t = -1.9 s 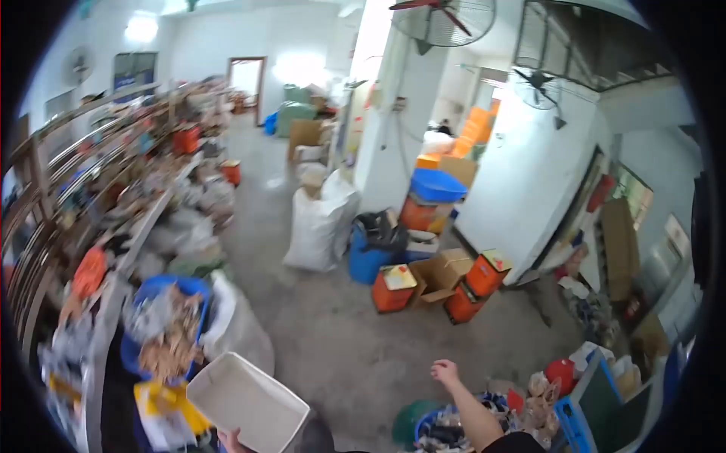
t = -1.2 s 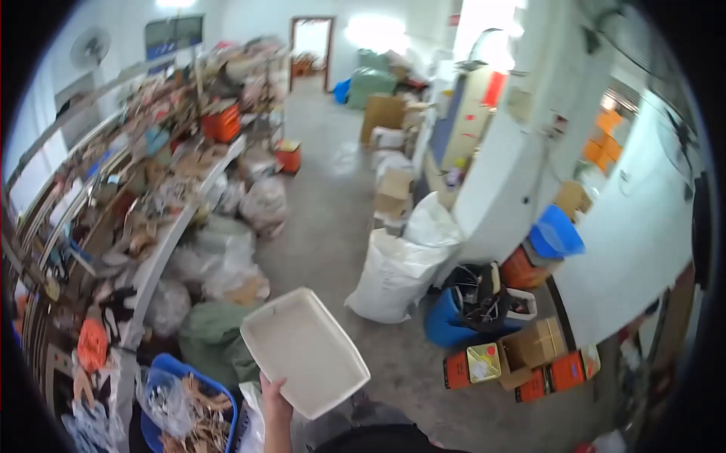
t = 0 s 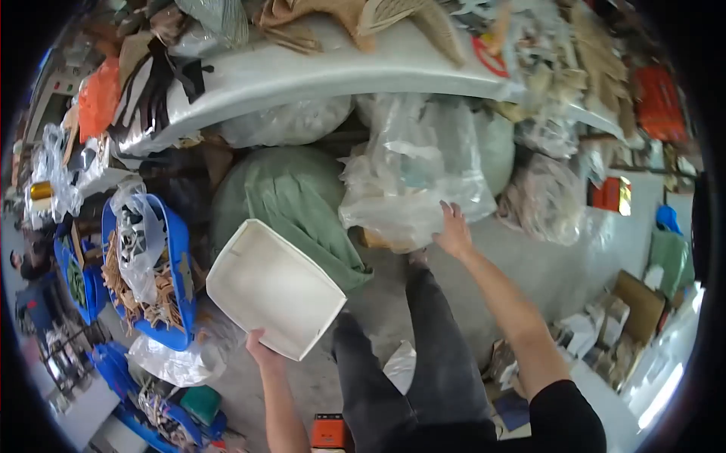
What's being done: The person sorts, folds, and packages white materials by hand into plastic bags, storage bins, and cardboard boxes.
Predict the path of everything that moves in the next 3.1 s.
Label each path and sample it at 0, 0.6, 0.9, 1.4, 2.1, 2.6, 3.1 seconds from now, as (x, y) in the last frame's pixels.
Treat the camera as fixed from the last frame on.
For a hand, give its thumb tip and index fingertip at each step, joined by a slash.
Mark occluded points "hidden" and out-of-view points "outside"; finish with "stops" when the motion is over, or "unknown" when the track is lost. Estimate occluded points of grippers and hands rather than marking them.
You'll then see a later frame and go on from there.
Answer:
white plastic bin: (276, 289) (279, 243) (279, 231) stops
large clear plastic bag: (414, 181) (413, 176) (437, 173) (428, 171) (416, 178) stops
small crumpled plastic bag: hidden (354, 147) (354, 147) (354, 147) (361, 212) outside hidden
left hand: (257, 332)/(259, 316) (275, 271)/(268, 263) (412, 229)/(377, 201) (408, 215)/(402, 200) (390, 230)/(369, 229) outside (393, 385)/(392, 379)
right hand: (440, 228)/(443, 211) (471, 172)/(463, 158) (481, 148)/(470, 144) (420, 158)/(403, 138) (391, 198)/(379, 197) (372, 292)/(361, 288) (375, 323)/(368, 317)

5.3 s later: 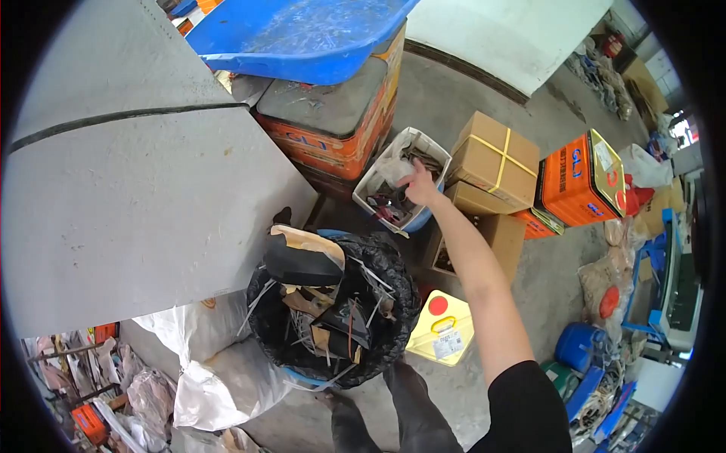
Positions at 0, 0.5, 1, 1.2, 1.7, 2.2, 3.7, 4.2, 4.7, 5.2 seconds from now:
small crumpled plastic bag: hidden hidden hidden (377, 269) (257, 412) hidden hidden hidden hidden hidden

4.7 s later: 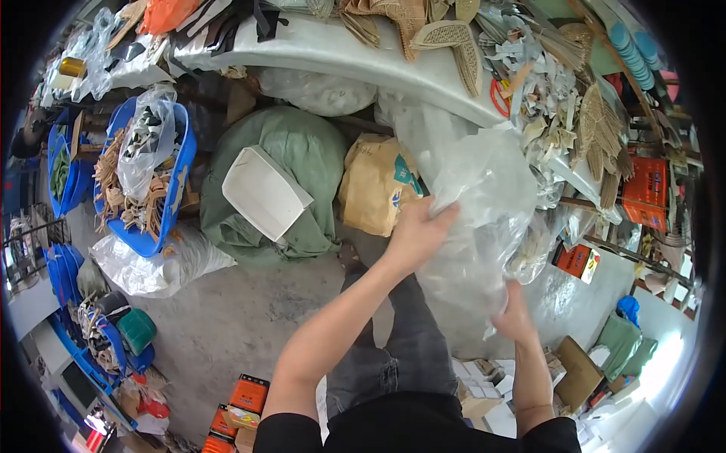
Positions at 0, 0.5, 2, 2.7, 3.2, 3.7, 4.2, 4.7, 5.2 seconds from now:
large clear plastic bag: (476, 221) (399, 204) (403, 174) (411, 160) (409, 154) (408, 151) (413, 162) stops
left hand: (452, 220)/(444, 215) (404, 203)/(389, 160) (396, 148)/(401, 144) (411, 136)/(420, 121) (403, 74)/(403, 66) (412, 161)/(420, 154) (405, 187)/(402, 183) (400, 200)/(400, 196) (400, 209)/(406, 206)
right hand: (482, 313)/(478, 286) (389, 288)/(391, 277) (456, 156)/(465, 144) (458, 152)/(461, 133) (446, 183)/(444, 172) (421, 179)/(420, 171) (438, 190)/(438, 185) (434, 196)/(437, 195) (435, 185)/(435, 183)

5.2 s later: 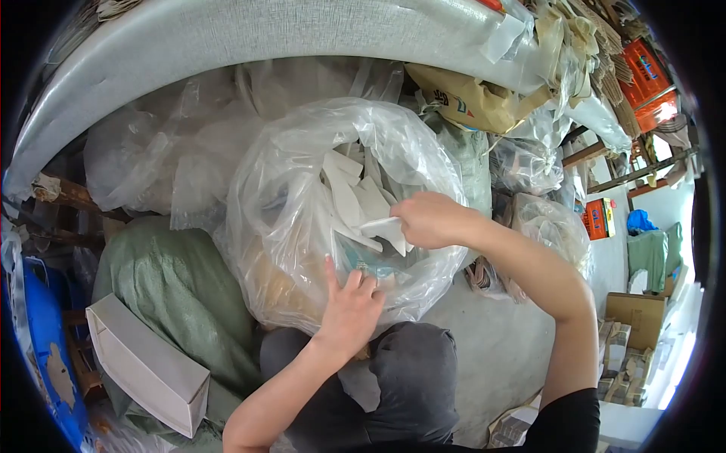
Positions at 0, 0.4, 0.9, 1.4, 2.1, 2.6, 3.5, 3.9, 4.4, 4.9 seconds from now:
white plastic bin: (145, 365) (145, 365) (145, 364) (149, 363) (167, 330) (172, 325) (227, 302) (246, 317) (254, 321) (232, 306)
bunch of white fabric strips: (369, 215) (354, 202) (365, 204) (348, 196) (358, 211) (353, 199) (369, 264) (210, 237) (224, 245) (204, 256)
bunch of white fabric strips: hidden hidden hidden hidden hidden hidden hidden (345, 269) (345, 269) (359, 203)
left hand: (365, 304)/(374, 293) (362, 318)/(371, 302) (136, 420)/(125, 415) (147, 402)/(143, 391) (143, 371)/(140, 352) (159, 376)/(159, 354) (201, 348)/(190, 311) (216, 369)/(207, 319) (218, 370)/(212, 333) (199, 358)/(200, 334)
right hand: (410, 226)/(406, 224) (361, 197)/(360, 179) (355, 188)/(364, 162) (353, 235)/(360, 213) (342, 177)/(343, 163) (314, 215)/(334, 198) (370, 326)/(349, 285) (227, 246)/(213, 228) (247, 298)/(235, 292) (387, 228)/(389, 205)

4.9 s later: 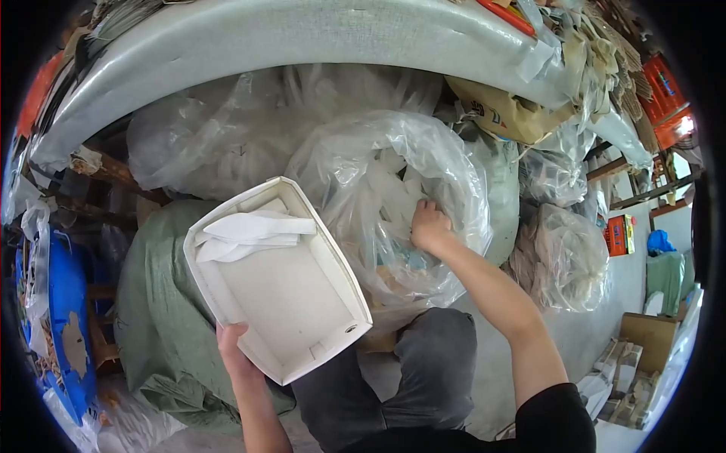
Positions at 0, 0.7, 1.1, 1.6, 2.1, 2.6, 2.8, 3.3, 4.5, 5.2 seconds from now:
white plastic bin: (277, 280) (276, 281) (275, 278) (291, 280) (290, 292) (280, 284) (290, 286) (291, 290) (274, 265) (288, 263)
bunch of white fabric strips: (399, 198) (394, 192) (397, 198) (429, 216) (255, 241) (235, 260) (258, 249) (286, 263) stops
single white fabric strip: hidden hidden hidden hidden (178, 173) (178, 237) (201, 242) hidden hidden hidden
left hand: (237, 326)/(239, 306) (240, 327)/(241, 305) (239, 328)/(238, 304) (256, 328)/(251, 292) (252, 322)/(246, 278) (248, 329)/(243, 285) (252, 332)/(247, 286) (262, 317)/(254, 283) (248, 307)/(242, 268) (254, 324)/(250, 292)
right hand: (421, 225)/(424, 204) (389, 214)/(401, 199) (384, 209)/(402, 192) (446, 229)/(446, 203) (290, 265)/(288, 234) (269, 271)/(247, 240) (280, 275)/(259, 255) (211, 264)/(206, 247) (259, 282)/(248, 276) (293, 301)/(295, 300)

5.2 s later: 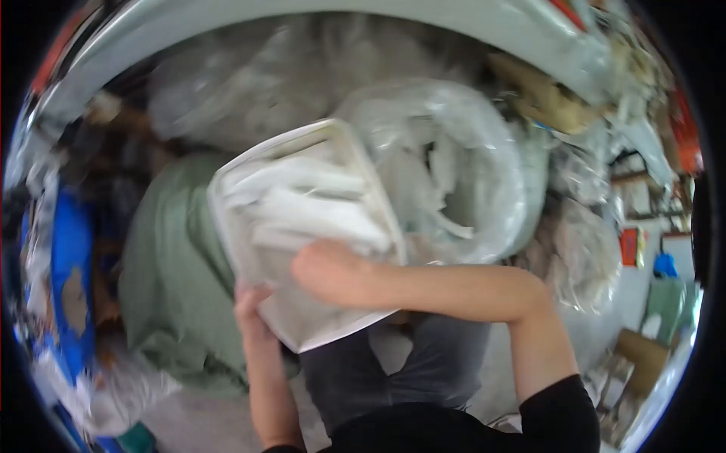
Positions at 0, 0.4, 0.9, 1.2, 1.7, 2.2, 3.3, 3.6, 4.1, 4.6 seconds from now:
white plastic bin: (309, 234) (282, 251) (293, 242) (284, 247) (294, 251) (322, 237) (299, 243) stops
bunch of white fabric strips: (442, 181) (439, 185) (450, 182) (416, 174) (424, 161) (434, 203) (316, 279) stops
bunch of white fabric strips: hidden hidden hidden hidden hidden hidden (434, 176) (428, 164) (408, 162) (399, 154)
left hand: (264, 296)/(264, 261) (236, 313)/(246, 285) (248, 298)/(255, 270) (240, 307)/(244, 276) (246, 306)/(251, 277) (280, 287)/(275, 248) (248, 289)/(260, 263) (251, 293)/(259, 268) stops
right hand: (310, 276)/(311, 275) (443, 213)/(446, 211) (465, 206)/(463, 193) (416, 187)/(429, 177) (417, 184)/(427, 180) (447, 268)/(441, 230) (447, 204)/(451, 199) (431, 175)/(438, 181) (411, 184)/(415, 182) (399, 159)/(399, 154)

